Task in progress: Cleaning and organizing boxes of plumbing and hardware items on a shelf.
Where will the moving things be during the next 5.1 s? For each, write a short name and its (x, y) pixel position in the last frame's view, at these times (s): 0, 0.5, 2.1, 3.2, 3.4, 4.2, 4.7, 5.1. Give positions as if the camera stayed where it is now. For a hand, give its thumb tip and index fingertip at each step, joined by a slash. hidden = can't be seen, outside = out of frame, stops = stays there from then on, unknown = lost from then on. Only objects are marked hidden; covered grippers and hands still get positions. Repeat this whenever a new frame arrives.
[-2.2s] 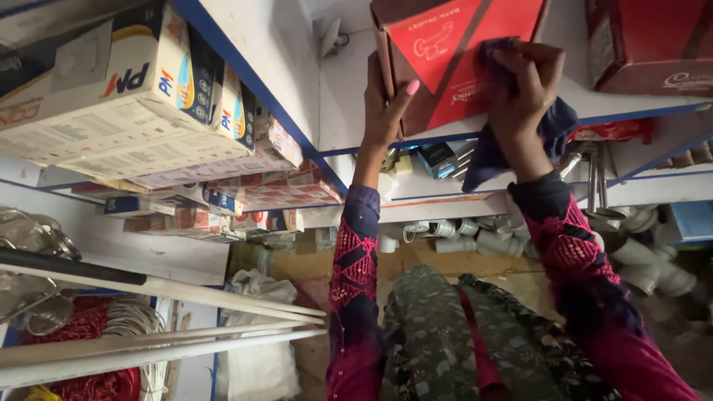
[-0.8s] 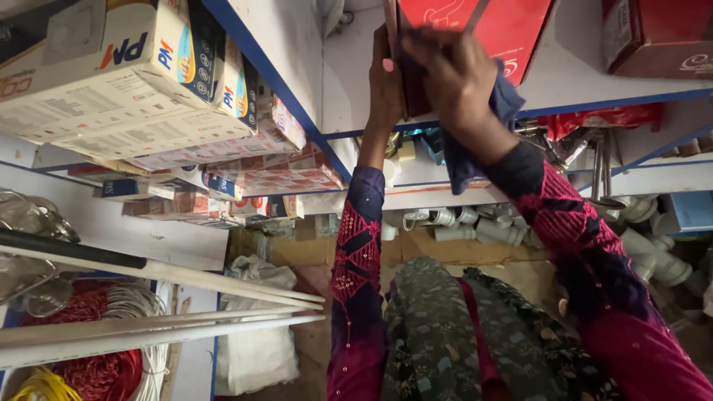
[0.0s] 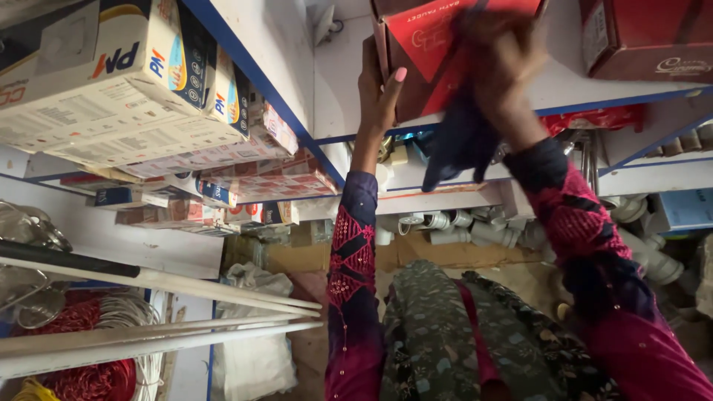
red bath faucet box: (451, 53) (462, 53) (479, 50) (461, 53) (467, 49) (505, 49) (505, 51) (504, 59)
dark blue cloth: (466, 117) (510, 118) hidden (487, 142) (520, 126) (440, 134) (510, 130) (516, 144)
left hand: (397, 72)/(386, 31) (403, 66)/(385, 24) (429, 82)/(390, 30) (432, 72)/(397, 21) (432, 76)/(401, 23) (440, 102)/(426, 38) stops
right hand: (465, 53)/(462, 39) (534, 42)/(530, 26) unknown

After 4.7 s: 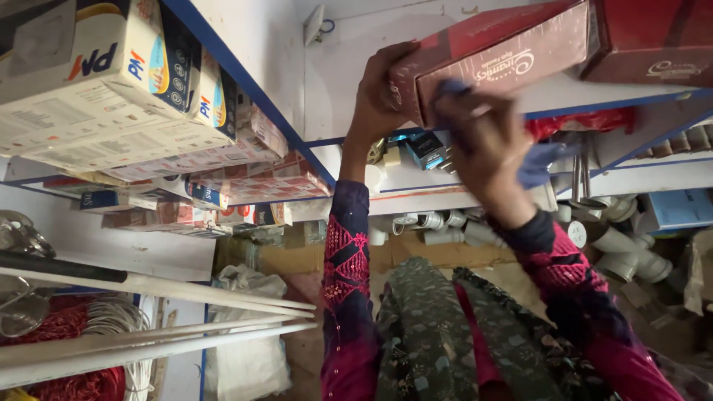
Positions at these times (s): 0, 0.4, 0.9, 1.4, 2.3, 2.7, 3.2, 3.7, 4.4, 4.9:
red bath faucet box: (490, 60) (490, 68) (487, 63) (501, 38) (548, 37) (540, 56) (529, 34) (550, 34) (516, 106) (491, 105)
dark blue cloth: (496, 139) (503, 152) (486, 146) (578, 129) (464, 137) (527, 140) (514, 160) (468, 163) (586, 158) (524, 190)
left hand: (429, 102)/(409, 46) (428, 106)/(410, 50) (429, 95)/(409, 43) (487, 75)/outside (486, 75)/(452, 13) (497, 88)/(468, 28) (487, 70)/(447, 16) (471, 73)/(455, 35) (475, 148)/(462, 116) (466, 165)/(426, 122)
right hand: (471, 116)/(460, 97) (577, 62)/(579, 37) (536, 78)/(532, 58) (657, 56)/(671, 45) (474, 98)/(465, 63) (613, 50)/(610, 22) (590, 64)/(587, 36) (459, 89)/(453, 68) (604, 121)/(618, 114) (572, 146)/(585, 136)

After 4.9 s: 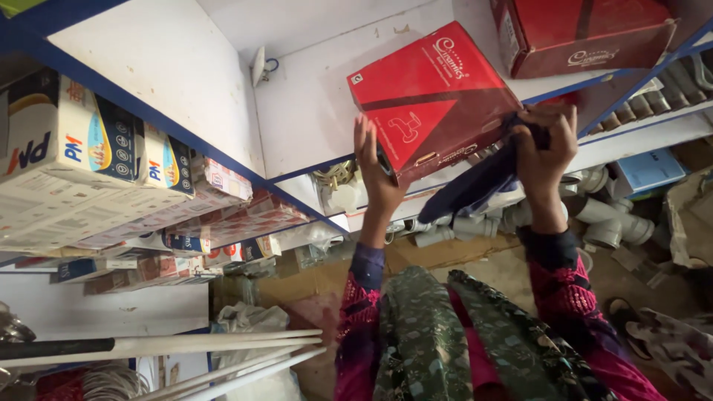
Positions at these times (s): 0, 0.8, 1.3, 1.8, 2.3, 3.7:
dark blue cloth: (485, 176) (489, 141) (510, 137) (501, 119) (494, 130) (480, 146)
left hand: (425, 162)/(376, 129) (419, 171)/(373, 140) (418, 172)/(377, 137) (421, 172)/(376, 140) (428, 172)/(379, 142) (419, 163)/(414, 143)
right hand: (520, 127)/(529, 116) (457, 65)/(452, 56) (451, 89)/(439, 86) (408, 130)/(387, 129) (390, 122)/(378, 119) (484, 96)/(476, 91)

